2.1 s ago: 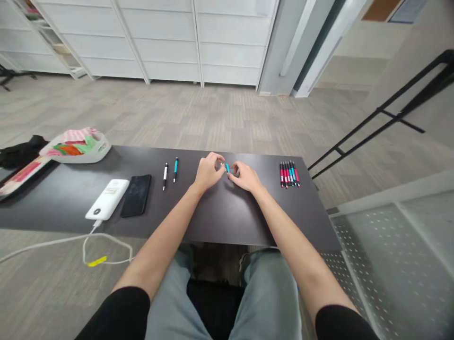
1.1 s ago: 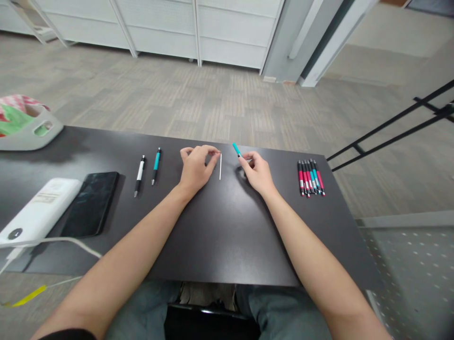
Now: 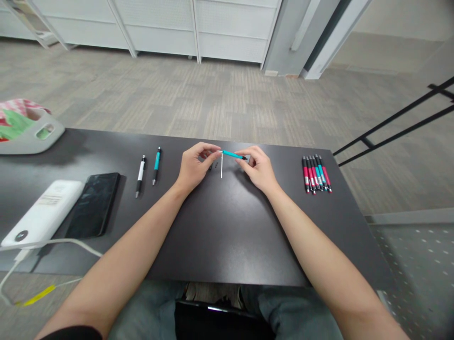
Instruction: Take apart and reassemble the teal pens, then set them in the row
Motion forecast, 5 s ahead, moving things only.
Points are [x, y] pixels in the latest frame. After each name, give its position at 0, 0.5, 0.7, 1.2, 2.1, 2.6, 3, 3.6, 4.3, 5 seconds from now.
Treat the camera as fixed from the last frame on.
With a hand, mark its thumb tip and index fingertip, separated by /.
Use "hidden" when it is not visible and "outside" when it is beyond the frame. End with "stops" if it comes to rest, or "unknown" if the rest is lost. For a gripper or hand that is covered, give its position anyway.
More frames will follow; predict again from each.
teal pen barrel: [233, 155] [235, 157] [233, 158] [247, 146] [241, 147] [231, 159] [231, 158] [230, 159] [236, 152] [236, 151]
white ink refill: [222, 165] [222, 165] [222, 165] [223, 165] [209, 139] [203, 139] [214, 144] [214, 147] [224, 138] [222, 138]
left hand: [221, 153]/[220, 152] [227, 159]/[229, 155] [228, 161]/[228, 151] [224, 170]/[221, 170] [218, 148]/[215, 144] [219, 147]/[212, 143] [225, 154]/[224, 146] [217, 148]/[215, 149] [221, 163]/[220, 159] [205, 142]/[206, 144]
right hand: [235, 160]/[233, 157] [234, 161]/[233, 159] [232, 163]/[231, 161] [235, 154]/[241, 151] [235, 158]/[239, 154] [230, 164]/[229, 163] [229, 164]/[230, 164] [228, 166]/[229, 165] [232, 161]/[235, 158] [232, 158]/[235, 157]

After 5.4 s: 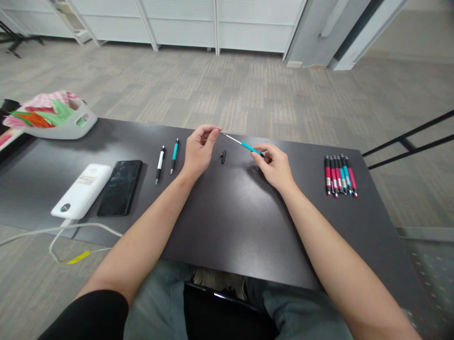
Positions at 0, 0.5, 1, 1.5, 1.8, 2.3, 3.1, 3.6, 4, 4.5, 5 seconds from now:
white ink refill: [233, 139] [232, 140] [232, 140] [232, 140] [232, 140] [232, 141] [243, 141] [246, 137] [245, 138] [240, 145] [236, 147]
black pen grip: [223, 156] [223, 156] [223, 156] [223, 156] [223, 156] [223, 156] [223, 156] [227, 153] [212, 127] [216, 133] [222, 135]
small pen spring: [222, 133] [221, 134] [222, 134] [222, 134] [223, 134] [225, 137] [240, 135] [243, 131] [242, 132] [236, 141] [232, 144]
left hand: [217, 131]/[219, 131] [217, 131]/[219, 132] [217, 132]/[220, 132] [217, 131]/[220, 132] [217, 132]/[221, 132] [225, 134]/[223, 132] [242, 158]/[236, 141] [232, 165]/[230, 150] [221, 135]/[213, 119] [219, 129]/[212, 122] [225, 134]/[216, 124]
right hand: [250, 154]/[250, 154] [250, 154]/[249, 154] [249, 154]/[249, 154] [249, 154]/[249, 154] [250, 154]/[249, 154] [249, 155]/[249, 154] [248, 157]/[246, 155] [246, 156]/[248, 153] [248, 156]/[249, 154] [244, 159]/[246, 157] [244, 161]/[244, 159]

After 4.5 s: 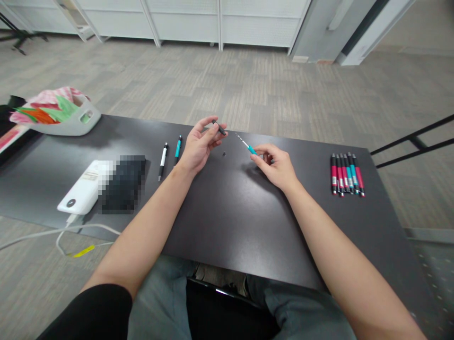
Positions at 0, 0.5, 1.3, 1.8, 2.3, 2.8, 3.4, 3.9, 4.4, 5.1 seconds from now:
black pen grip: [220, 129] [226, 131] [243, 145] [244, 150] stops
left hand: [222, 126]/[216, 119] [229, 130]/[220, 121] [246, 148]/[236, 140] [246, 159]/[232, 150] [247, 160]/[232, 151] [249, 162]/[233, 154] [249, 159]/[233, 153] [250, 160]/[233, 154] [249, 154]/[238, 149] [244, 151]/[239, 150]

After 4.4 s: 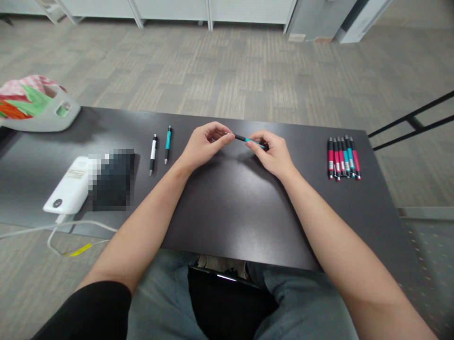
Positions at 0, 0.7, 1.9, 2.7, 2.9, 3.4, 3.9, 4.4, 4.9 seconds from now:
left hand: [243, 142]/[232, 137] [238, 138]/[233, 138] [238, 140]/[234, 144] [238, 141]/[233, 144] [237, 141]/[230, 148] [239, 143]/[232, 144] [224, 137]/[221, 137] [236, 137]/[228, 132] [234, 139]/[232, 137]
right hand: [240, 144]/[246, 146] [241, 144]/[246, 146] [242, 144]/[243, 144] [241, 144]/[243, 145] [240, 145]/[242, 146] [240, 144]/[243, 148] [248, 136]/[248, 140] [243, 142]/[244, 143] [243, 142]/[245, 142]

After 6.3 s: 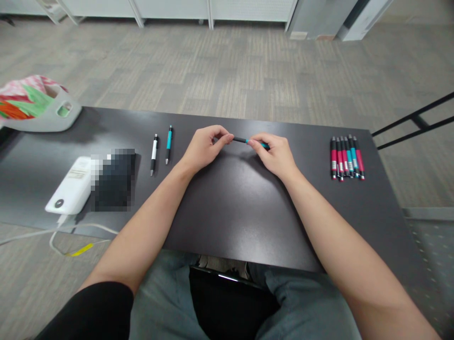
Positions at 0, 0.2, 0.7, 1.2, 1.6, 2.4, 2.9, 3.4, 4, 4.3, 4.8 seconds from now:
teal pen barrel: [252, 142] [251, 142] [252, 141] [254, 140] [258, 133] [246, 134] [261, 126] [329, 153] [330, 155] [327, 155] [328, 159]
black pen grip: [240, 140] [241, 139] [240, 139] [241, 138] [243, 141] [231, 124] [253, 111] [327, 141] [327, 143] stops
small metal pen tip: hidden hidden hidden [233, 137] [229, 131] [222, 119] [249, 103] hidden hidden hidden [328, 138]
left hand: [235, 136]/[231, 144] [235, 138]/[233, 142] [237, 134]/[231, 145] [235, 137]/[231, 143] [239, 149]/[236, 151] [230, 124]/[225, 120] [236, 139]/[235, 130] [236, 139]/[237, 137] [238, 141]/[239, 140] [238, 140]/[239, 141] [196, 120]/[188, 112]
right hand: [245, 141]/[246, 148] [247, 140]/[246, 149] [243, 142]/[247, 148] [245, 141]/[251, 142] [265, 124]/[277, 118] [248, 143]/[249, 139] [256, 137]/[257, 135] [330, 164]/[324, 160] [330, 164]/[327, 158] [323, 160]/[321, 158] [254, 168]/[251, 170]

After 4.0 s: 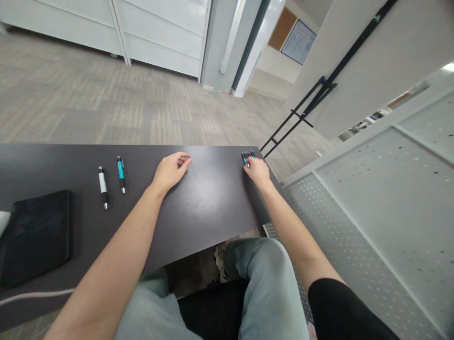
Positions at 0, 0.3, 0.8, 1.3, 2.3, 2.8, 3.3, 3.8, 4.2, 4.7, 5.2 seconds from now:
teal pen with black grip: [121, 174] [121, 174] [133, 170] [143, 167] [200, 174] [203, 169] [204, 169] [209, 171] stops
left hand: [191, 161]/[191, 160] [191, 160]/[191, 161] [152, 149]/[141, 142] [139, 171]/[134, 176] [192, 160]/[195, 160] [189, 156]/[194, 160] [186, 158]/[191, 159] [198, 157]/[197, 163] [197, 159]/[196, 164] [179, 165]/[178, 165] [173, 177]/[175, 175]
right hand: [247, 166]/[245, 163] [243, 165]/[242, 164] [207, 178]/[205, 180] [204, 177]/[202, 178] [200, 176]/[195, 184] [203, 171]/[204, 179] [203, 171]/[201, 174] [203, 174]/[204, 170] [201, 172]/[201, 171] [207, 170]/[206, 174] [208, 170]/[208, 174]

